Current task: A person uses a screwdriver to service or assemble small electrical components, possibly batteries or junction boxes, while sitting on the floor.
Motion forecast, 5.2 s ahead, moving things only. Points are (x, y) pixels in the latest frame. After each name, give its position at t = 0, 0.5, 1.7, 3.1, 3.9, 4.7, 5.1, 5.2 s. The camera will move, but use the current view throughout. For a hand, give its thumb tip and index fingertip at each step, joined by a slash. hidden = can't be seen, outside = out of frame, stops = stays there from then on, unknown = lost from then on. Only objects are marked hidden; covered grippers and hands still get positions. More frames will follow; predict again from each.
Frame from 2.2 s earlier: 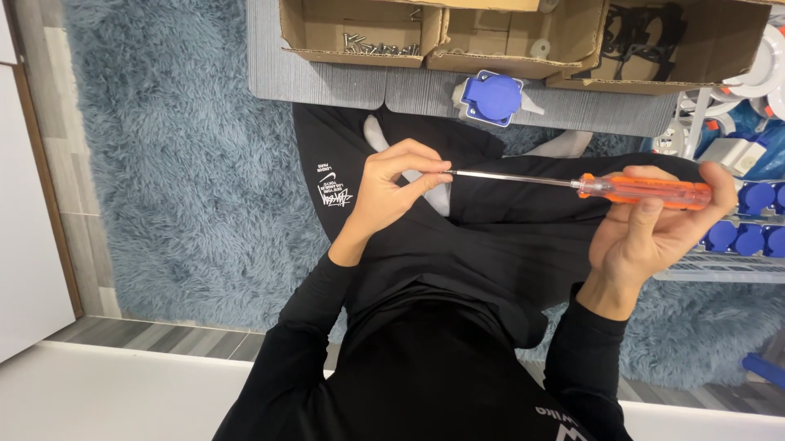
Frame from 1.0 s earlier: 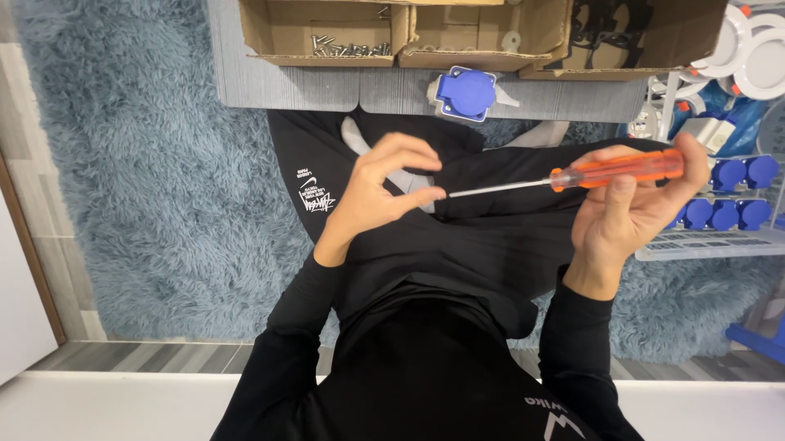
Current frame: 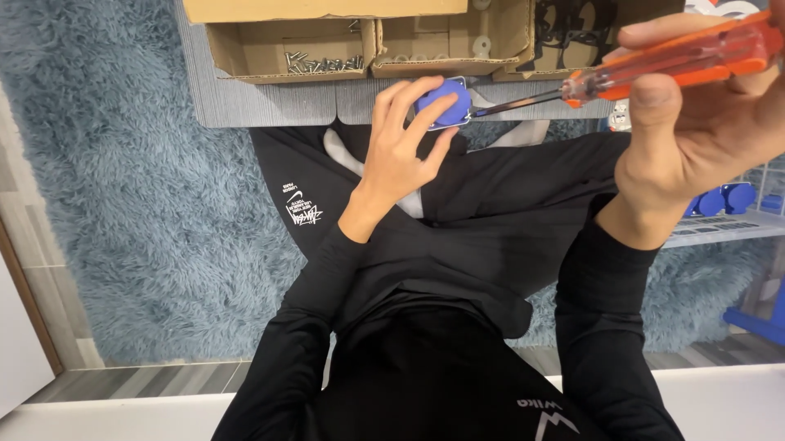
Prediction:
orange-handled screwdriver: (607, 83) (572, 90) (569, 116) (575, 117) (576, 119) (562, 114) (566, 122) (567, 132)
right hand: (645, 72)/(775, 9) (569, 97)/outside (531, 96)/(642, 57) (548, 127)/(644, 55) (501, 98)/(630, 51) (530, 118)/(610, 61) (523, 149)/(611, 56) (582, 154)/(610, 81)

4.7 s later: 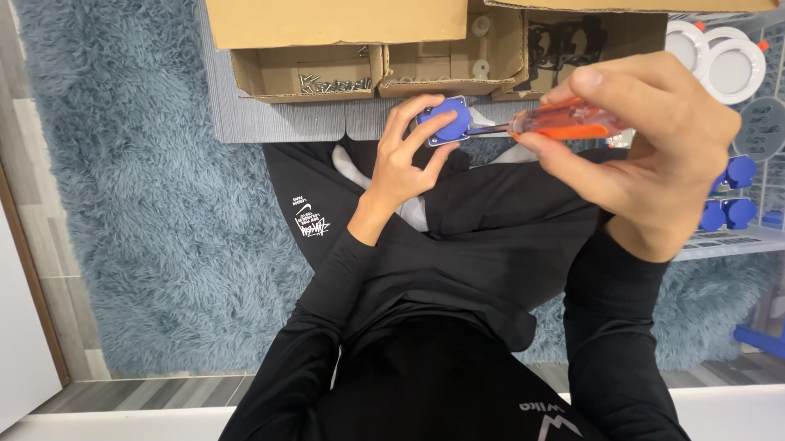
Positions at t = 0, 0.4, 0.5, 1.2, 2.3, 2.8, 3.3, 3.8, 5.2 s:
orange-handled screwdriver: (546, 123) (548, 129) (549, 138) (547, 145) (544, 147) (539, 154) (548, 143) (537, 153) (445, 267)
right hand: (518, 127)/(583, 75) (512, 155)/(581, 70) (566, 160)/(579, 90) (511, 121)/(586, 84) (480, 138)/(594, 95) (539, 177)/(557, 125) (484, 144)/(577, 81) (530, 168)/(570, 125) (460, 263)/(463, 252)

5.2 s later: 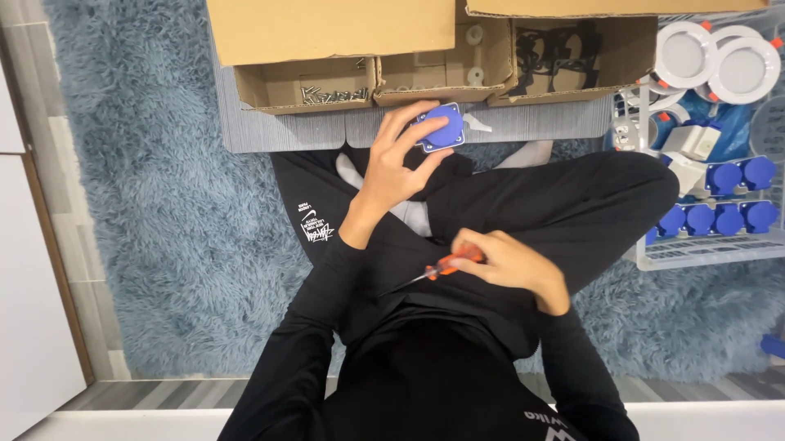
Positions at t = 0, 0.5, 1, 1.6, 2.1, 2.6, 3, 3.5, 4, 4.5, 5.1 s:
orange-handled screwdriver: (439, 268) (456, 298) stops
assembled blue and white socket box: (440, 127) (472, 195) (476, 192) (459, 196) (451, 195) (451, 198) (454, 197) (448, 200) (451, 205) (452, 195) (446, 198)
small metal screw: (460, 140) (475, 215) hidden hidden hidden hidden hidden hidden hidden hidden hidden
left hand: (452, 148)/(448, 118) (478, 219)/(479, 172) (467, 228)/(456, 154) (463, 221)/(467, 174) (458, 220)/(449, 164) (455, 226)/(443, 162) (457, 221)/(451, 170) (458, 235)/(441, 163) (459, 232)/(457, 182) (452, 214)/(442, 165) (450, 217)/(439, 166)
right hand: (455, 265)/(460, 254) (526, 183)/(479, 155) (477, 224)/(496, 174) (477, 211)/(480, 165) (474, 226)/(485, 154) (457, 229)/(462, 185) (490, 192)/(463, 167) (457, 234)/(465, 181) (471, 208)/(465, 175) (457, 233)/(470, 164) (456, 225)/(470, 171)

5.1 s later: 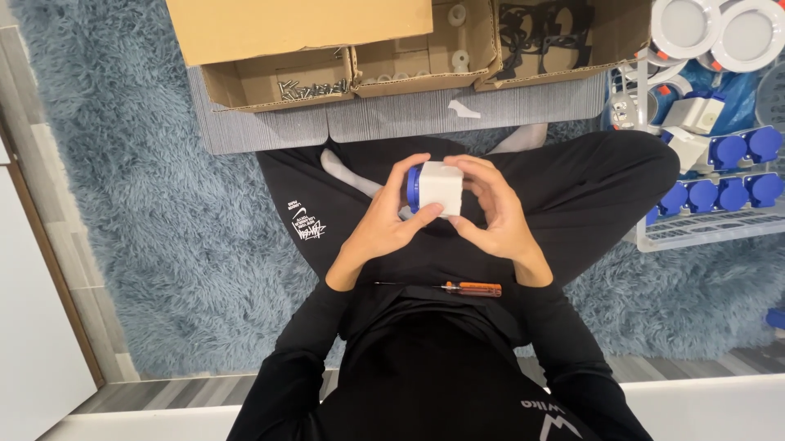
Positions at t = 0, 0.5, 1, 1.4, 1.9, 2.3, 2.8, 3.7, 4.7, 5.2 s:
assembled blue and white socket box: (434, 189) (441, 194) (437, 192) (430, 191) (431, 197) (435, 195) (573, 178) hidden (688, 152) (688, 152)
left hand: (439, 208)/(426, 156) (449, 236)/(435, 161) (443, 213)/(431, 164) (433, 211)/(420, 157) (442, 218)/(435, 174) (440, 219)/(432, 168) (439, 208)/(437, 164) (445, 220)/(456, 183) outside outside
right hand: (445, 217)/(457, 159) (441, 215)/(450, 164) (469, 191)/(452, 148) (440, 225)/(443, 176) (454, 194)/(442, 166) (448, 218)/(452, 163) (554, 206)/(604, 145) (681, 152)/(719, 133) (581, 137)/(597, 134) (606, 128)/(616, 117)

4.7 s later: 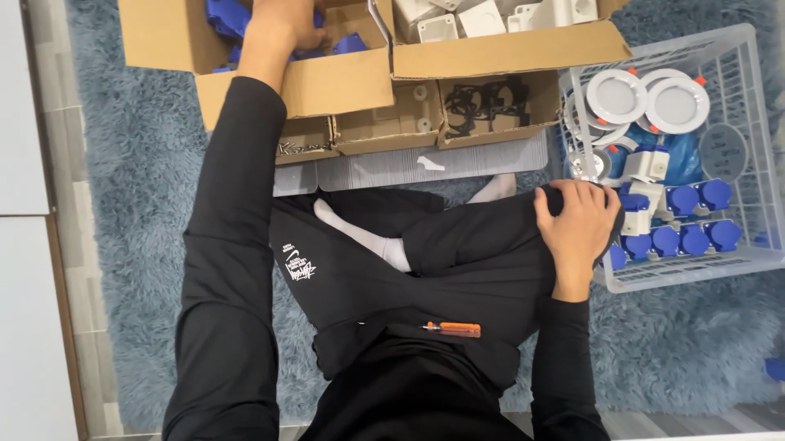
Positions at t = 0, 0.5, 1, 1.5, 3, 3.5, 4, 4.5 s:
blue socket cover with black terminal core: hidden (287, 38) (381, 205) (395, 183) (378, 166) (378, 166) (382, 170) (384, 170)
black rubber gasket: hidden hidden hidden hidden (395, 200) (393, 175) stops
left hand: (322, 38)/(317, 17) (335, 53)/(294, 10) (373, 223)/(387, 181) (409, 205)/(398, 169) (384, 203)/(378, 187) (378, 183)/(381, 182) (379, 181)/(385, 177) (380, 178)/(385, 175)
right hand: (543, 188)/(556, 186) (557, 180)/(564, 171) (479, 113)/(482, 109) (505, 124)/(512, 109) (419, 197)/(413, 195) (410, 182)/(408, 182) (407, 176)/(403, 174) (406, 174)/(402, 172)

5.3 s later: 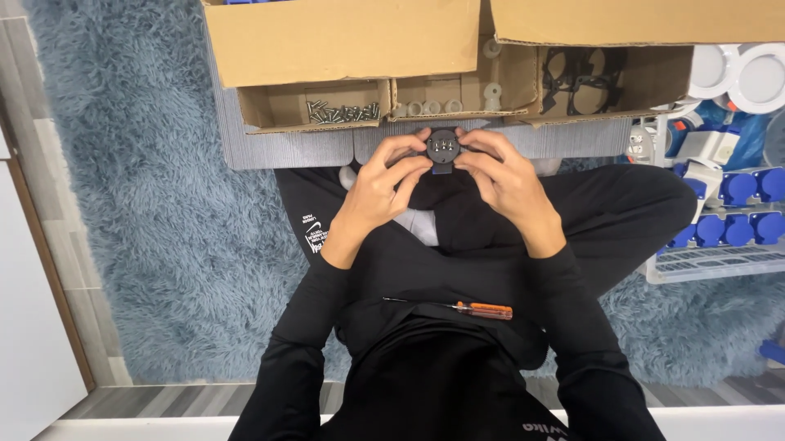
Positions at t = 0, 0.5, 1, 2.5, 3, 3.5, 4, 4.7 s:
blue socket cover with black terminal core: (442, 148) (441, 150) (438, 148) (432, 159) (428, 192) (466, 212) (475, 210) (459, 226)
black rubber gasket: (442, 148) (440, 149) (437, 147) (432, 157) (427, 191) hidden hidden hidden
white plastic socket housing: hidden hidden hidden hidden (494, 193) (475, 192) (475, 187) (457, 203)
left hand: (425, 164)/(432, 163) (448, 171)/(426, 139) (447, 167)/(423, 127) (440, 178)/(424, 137) (435, 219)/(408, 167) (470, 241)/(456, 189) (478, 228)/(466, 191) (464, 241)/(453, 179)

